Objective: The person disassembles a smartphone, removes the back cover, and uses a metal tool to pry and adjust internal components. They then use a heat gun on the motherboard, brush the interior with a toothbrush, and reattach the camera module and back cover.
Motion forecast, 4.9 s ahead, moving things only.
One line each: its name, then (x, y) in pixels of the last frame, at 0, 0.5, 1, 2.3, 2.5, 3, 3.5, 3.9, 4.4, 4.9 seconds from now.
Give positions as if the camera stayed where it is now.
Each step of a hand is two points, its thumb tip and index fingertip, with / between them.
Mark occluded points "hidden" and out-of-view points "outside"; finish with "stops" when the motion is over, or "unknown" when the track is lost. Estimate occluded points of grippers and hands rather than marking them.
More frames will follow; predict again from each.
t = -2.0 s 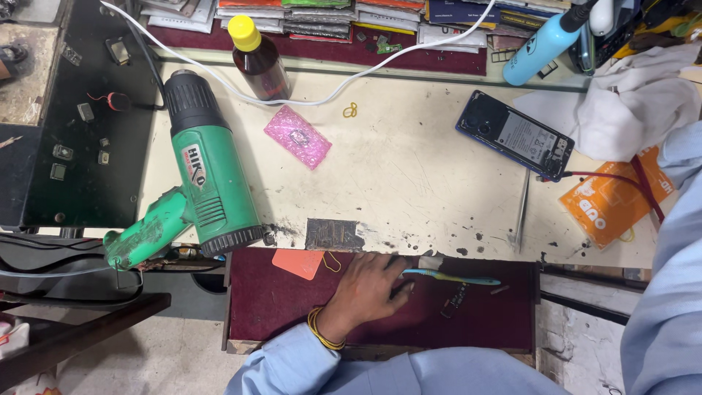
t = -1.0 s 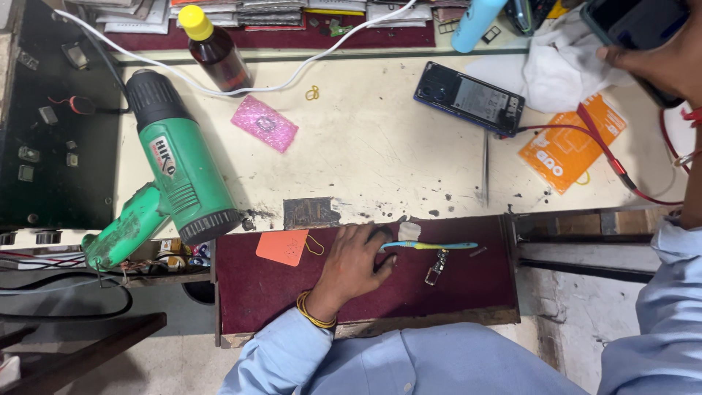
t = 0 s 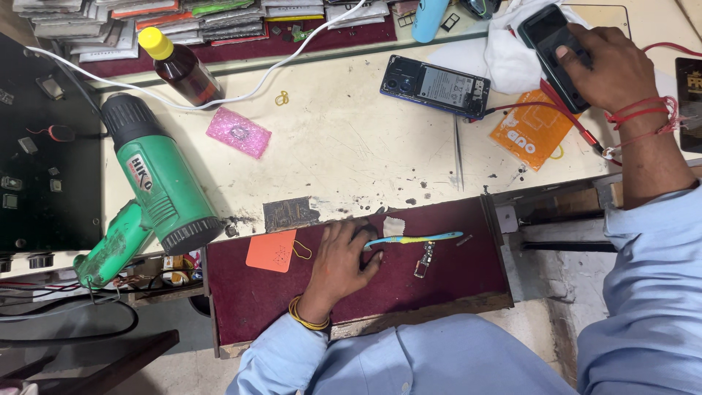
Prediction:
opened blue smartphone: (435, 87) (435, 87) (435, 87) (435, 87) (435, 87) (435, 87) (435, 87) (435, 87) (431, 76) (449, 105)
black smartphone: (558, 55) (550, 75) (550, 75) (550, 75) (550, 75) (550, 75) (550, 75) (550, 75) (550, 75) hidden
blue and yellow toothbrush: (414, 239) (414, 239) (392, 235) (409, 248) (409, 248) (401, 243) (503, 160) (518, 62) hidden hidden
left hand: (378, 256)/(370, 236) (375, 252)/(368, 236) (372, 252)/(356, 221) (382, 269)/(361, 219) (382, 269)/(361, 216) (380, 257)/(365, 232) (376, 250)/(367, 224) stops
right hand: (563, 53)/(573, 29) (489, 210)/(489, 199) (407, 250)/(401, 232) (620, 46)/(618, 38) (622, 49)/(607, 30) (421, 262)/(417, 237) (516, 178)/(523, 171) (534, 85)/(540, 75) (449, 107)/(462, 58) (448, 131)/(472, 88)

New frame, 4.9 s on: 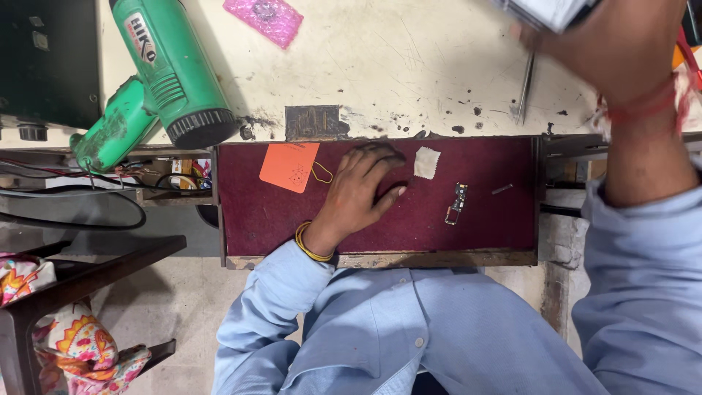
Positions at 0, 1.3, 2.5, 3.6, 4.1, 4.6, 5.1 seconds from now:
opened blue smartphone: (548, 11) (403, 237) (403, 226) (407, 200) (409, 198) (412, 196) (416, 197)
black camera module cover: hidden (398, 193) (460, 75) stops
left hand: (403, 193)/(400, 161) (392, 218)/(409, 195) (405, 252)/(418, 164) (370, 231)/(373, 168) (374, 233)/(372, 170) (380, 228)/(373, 166) (378, 227)/(373, 168)
right hand: (518, 57)/outside (410, 211)/(399, 172) (469, 112)/(485, 79) (430, 235)/(427, 168) (437, 229)/(441, 169) (442, 223)/(450, 174) (494, 185)/(503, 181)

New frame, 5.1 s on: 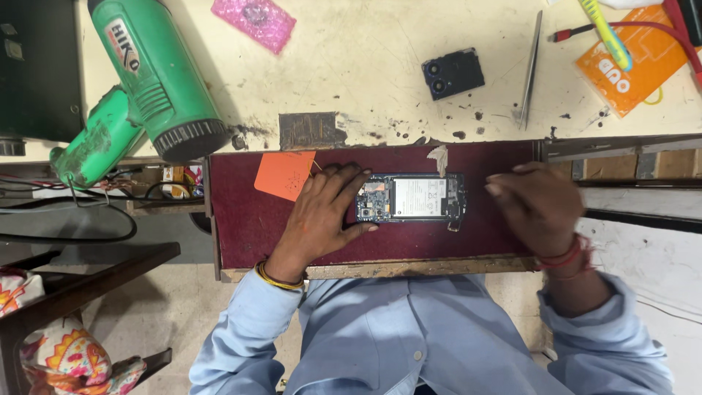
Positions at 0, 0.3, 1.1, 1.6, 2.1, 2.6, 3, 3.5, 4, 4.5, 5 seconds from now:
blue and yellow toothbrush: (604, 30) (604, 30) (604, 30) (604, 30) (604, 30) (604, 30) (604, 30) (604, 30) (605, 31) (607, 10) hidden
black camera module cover: (453, 74) (453, 74) (453, 74) (454, 74) (462, 82) (481, 108) (489, 112) (466, 81) stops
metal tweezers: (531, 68) (531, 68) (523, 55) (522, 61) (522, 61) (522, 61) (522, 61) (522, 61) (522, 61) (520, 45) (487, 157)
right hand: (489, 184)/(498, 180) (537, 137)/(552, 140) (511, 91)/(528, 65) (457, 96)/(471, 56) (469, 98)/(489, 71) (496, 105)/(508, 100) (506, 101)/(513, 88) (501, 90)/(518, 44) (599, 42)/(612, 32) (549, 74)/(551, 64) (485, 170)/(480, 169)

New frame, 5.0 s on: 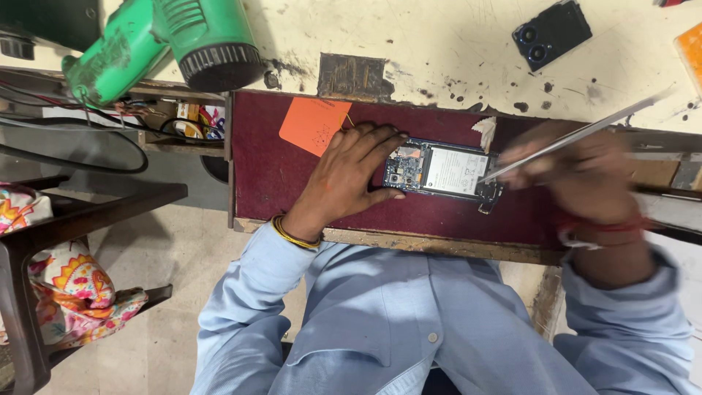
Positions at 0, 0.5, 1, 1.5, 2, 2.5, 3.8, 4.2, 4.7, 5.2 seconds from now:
metal tweezers: (570, 137) (486, 160) (476, 165) (540, 150) (434, 153) (406, 160) (400, 170) (400, 170) (417, 179) (417, 194)
left hand: (400, 198)/(401, 134) (401, 202)/(403, 139) (401, 205)/(401, 148) (398, 202)/(405, 143) (397, 194)/(407, 131) (404, 194)/(409, 126) (404, 196)/(405, 114) stops
right hand: (536, 154)/(528, 153) (467, 174)/(463, 161) (462, 180)/(460, 169) (509, 163)/(499, 175) (453, 165)/(436, 152) (453, 156)/(433, 150) (441, 157)/(426, 152) (441, 160)/(421, 152) (440, 178)/(438, 164) (445, 171)/(424, 172)

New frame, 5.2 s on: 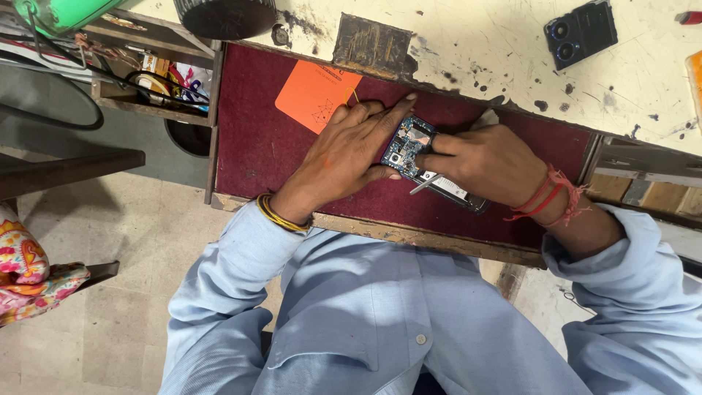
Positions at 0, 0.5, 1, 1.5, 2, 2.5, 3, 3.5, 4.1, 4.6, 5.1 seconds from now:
opened blue smartphone: (438, 171) (438, 170) (436, 167) (431, 163) (430, 164) (436, 165) (441, 164) (440, 165) (445, 157) stops
metal tweezers: (427, 182) (407, 170) (433, 182) (433, 178) (437, 183) (464, 236) (502, 312) (506, 205) (509, 125) (507, 120) (518, 112)
left hand: (397, 185)/(410, 95) (394, 177)/(410, 93) (396, 183)/(415, 106) (390, 180)/(413, 112) (388, 181)/(412, 112) (388, 180)/(408, 110) (385, 179)/(406, 111) (385, 179)/(406, 112) outside unknown
right hand: (441, 162)/(420, 161) (433, 159)/(416, 154) (451, 171)/(428, 165) (439, 179)/(420, 152) (437, 182)/(424, 157) (471, 210)/(479, 183) (504, 338)/(507, 324) (472, 323)/(475, 310) (522, 140)/(523, 129) (520, 135)/(521, 122) (529, 127)/(530, 112)

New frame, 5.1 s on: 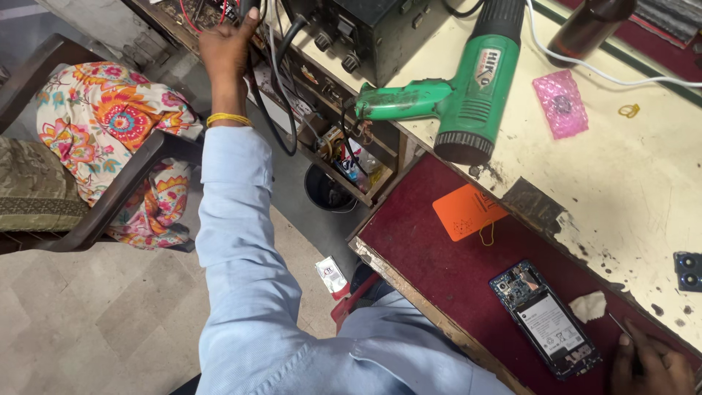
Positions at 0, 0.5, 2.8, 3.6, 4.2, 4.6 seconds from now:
metal tweezers: (618, 324) (631, 326) (629, 324) (599, 322) (597, 330) (594, 335)
black hot air gun handpiece: (248, 11) (251, 36) hidden (393, 220) (545, 248) (562, 245)
left hand: outside/(242, 34) (257, 35)/(252, 36) unknown
right hand: (626, 345)/(632, 330) (636, 344)/(640, 331) (635, 339)/(639, 329) (609, 343)/(615, 330) (607, 350)/(612, 337) (605, 355)/(612, 344)

